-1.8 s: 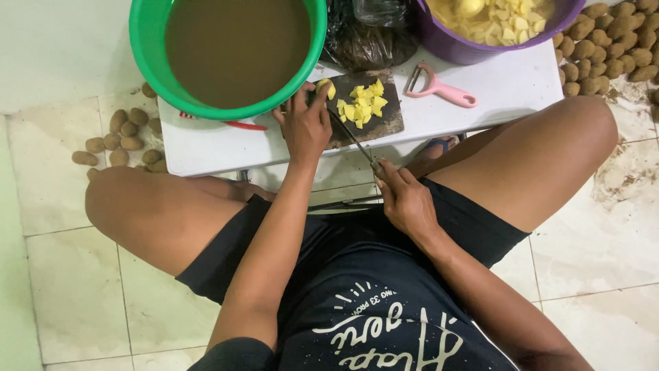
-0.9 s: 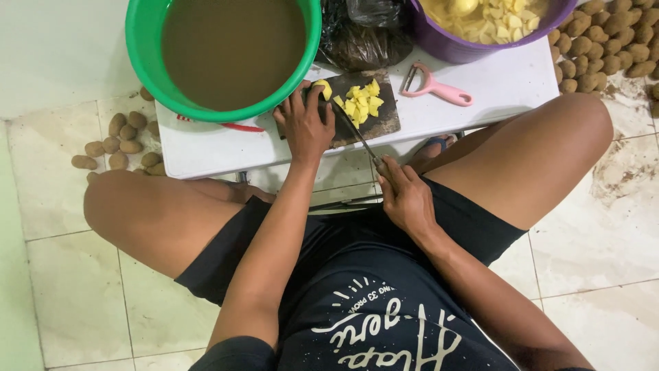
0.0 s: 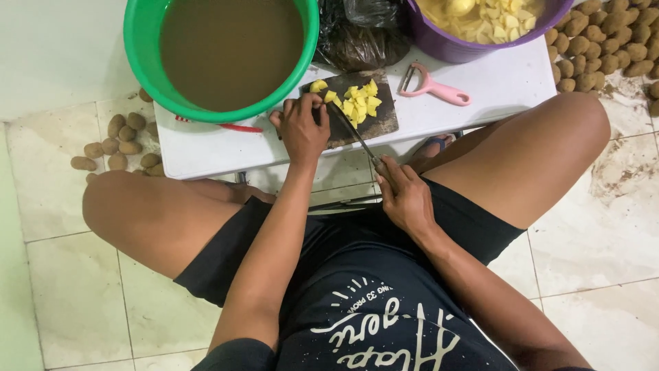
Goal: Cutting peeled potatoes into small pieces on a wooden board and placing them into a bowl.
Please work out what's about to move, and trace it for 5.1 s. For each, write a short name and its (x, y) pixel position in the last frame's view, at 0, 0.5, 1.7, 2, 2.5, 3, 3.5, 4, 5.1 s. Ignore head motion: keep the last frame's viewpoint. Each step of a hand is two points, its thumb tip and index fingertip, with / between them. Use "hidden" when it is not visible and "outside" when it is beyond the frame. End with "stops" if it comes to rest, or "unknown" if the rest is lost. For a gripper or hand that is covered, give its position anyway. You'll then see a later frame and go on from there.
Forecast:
peeled potato piece: (317, 101) (324, 93) (321, 112) (324, 117) (326, 122) stops
left hand: (322, 105)/(320, 104) (329, 103)/(332, 90) (323, 117)/(316, 106) (323, 121)/(323, 111) (329, 125)/(327, 116) (322, 126)/(318, 123) stops

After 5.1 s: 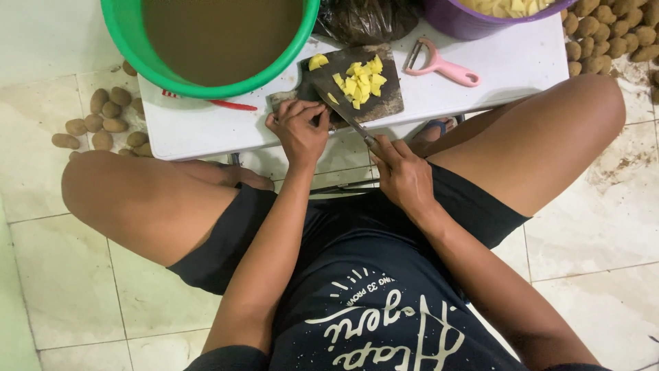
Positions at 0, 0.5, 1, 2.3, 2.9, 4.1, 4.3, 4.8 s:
kitchen knife: (359, 130) (370, 138) (370, 139) (353, 127) (373, 137) (366, 140) (366, 140) (353, 125)
right hand: (379, 154)/(375, 136) (391, 171)/(391, 149) (390, 170)/(390, 149) (371, 150)/(369, 131) (390, 163)/(393, 141) (385, 167)/(384, 146) (385, 166)/(384, 146) (373, 150)/(368, 129)

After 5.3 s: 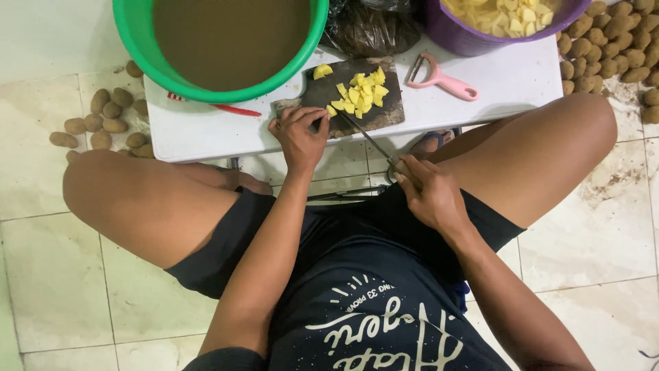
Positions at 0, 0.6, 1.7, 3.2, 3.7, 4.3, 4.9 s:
right hand: (398, 178)/(400, 157) (390, 178)/(390, 155) (404, 179)/(404, 159) (389, 172)/(386, 148) (405, 176)/(409, 157) (395, 178)/(394, 157) (390, 174)/(388, 150)

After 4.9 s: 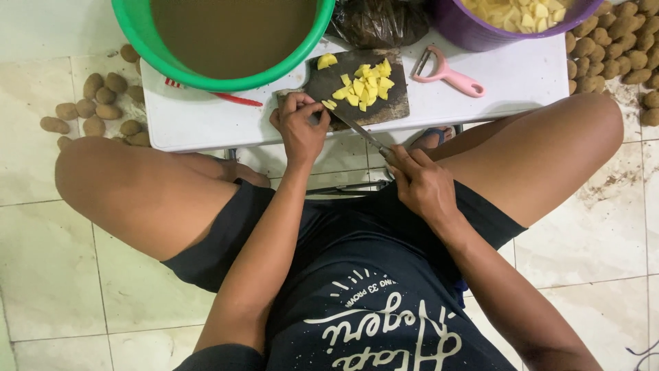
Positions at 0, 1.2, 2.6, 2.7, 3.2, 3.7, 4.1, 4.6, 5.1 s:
kitchen knife: (373, 141) (404, 125) (381, 134) (380, 133) (379, 134) (380, 134) (378, 131) (369, 135) (362, 137)
peeled potato piece: (331, 60) (331, 60) (335, 66) (335, 72) (333, 73) (334, 79) (327, 99) stops
left hand: (324, 110)/(323, 108) (370, 120)/(376, 104) (329, 81)/(334, 72) (325, 84)/(326, 79) (335, 81)/(332, 63) (331, 83)/(335, 80) (327, 110)/(327, 94) (320, 104)/(321, 101) (319, 107)/(320, 106)
right hand: (393, 168)/(392, 144) (426, 157)/(428, 137) (398, 162)/(403, 142) (397, 162)/(402, 139) (396, 161)/(402, 141) (396, 163)/(402, 143) (396, 161)/(401, 140) (390, 167)/(391, 143) (383, 170)/(381, 144)

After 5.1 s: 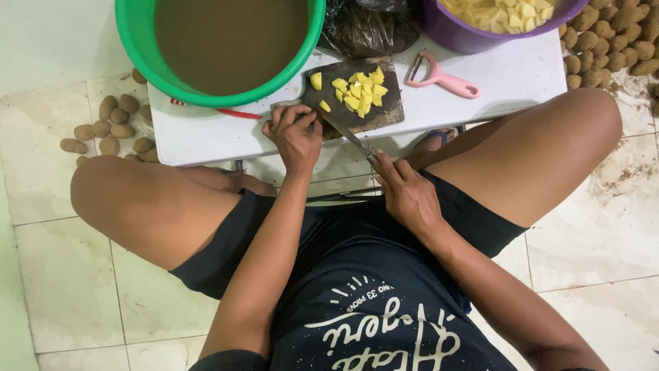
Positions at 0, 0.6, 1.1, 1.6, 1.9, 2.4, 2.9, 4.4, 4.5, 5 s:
kitchen knife: (357, 143) (348, 134) (360, 144) (358, 147) (355, 146) (357, 146) (352, 140) (349, 138) (346, 134) (370, 153)
right hand: (380, 174)/(376, 149) (369, 168)/(368, 143) (377, 177)/(377, 154) (380, 179)/(378, 157) (377, 179)/(376, 153) (377, 179)/(376, 153) (372, 173)/(370, 148) (369, 169)/(367, 144) (365, 163)/(365, 140) (388, 184)/(392, 163)

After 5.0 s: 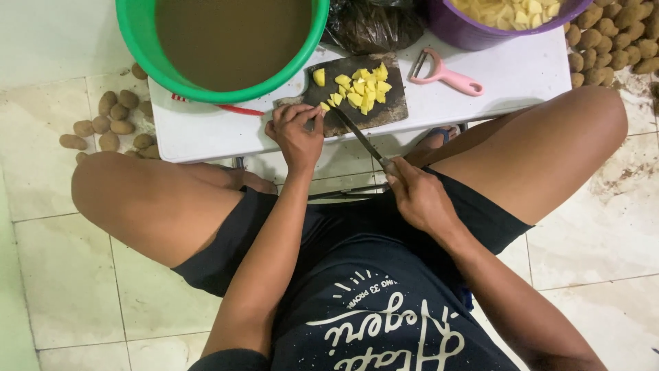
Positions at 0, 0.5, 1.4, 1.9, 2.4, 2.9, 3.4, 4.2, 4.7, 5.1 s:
kitchen knife: (372, 149) (363, 146) (351, 133) (374, 150) (361, 147) (356, 138) (371, 146) (362, 151) (358, 144) (373, 156)
right hand: (390, 181)/(394, 160) (384, 177)/(382, 155) (371, 161)/(370, 138) (394, 183)/(397, 159) (382, 177)/(381, 154) (380, 165)/(376, 143) (392, 176)/(390, 154) (382, 182)/(382, 157) (383, 177)/(376, 153) (395, 189)/(395, 165)

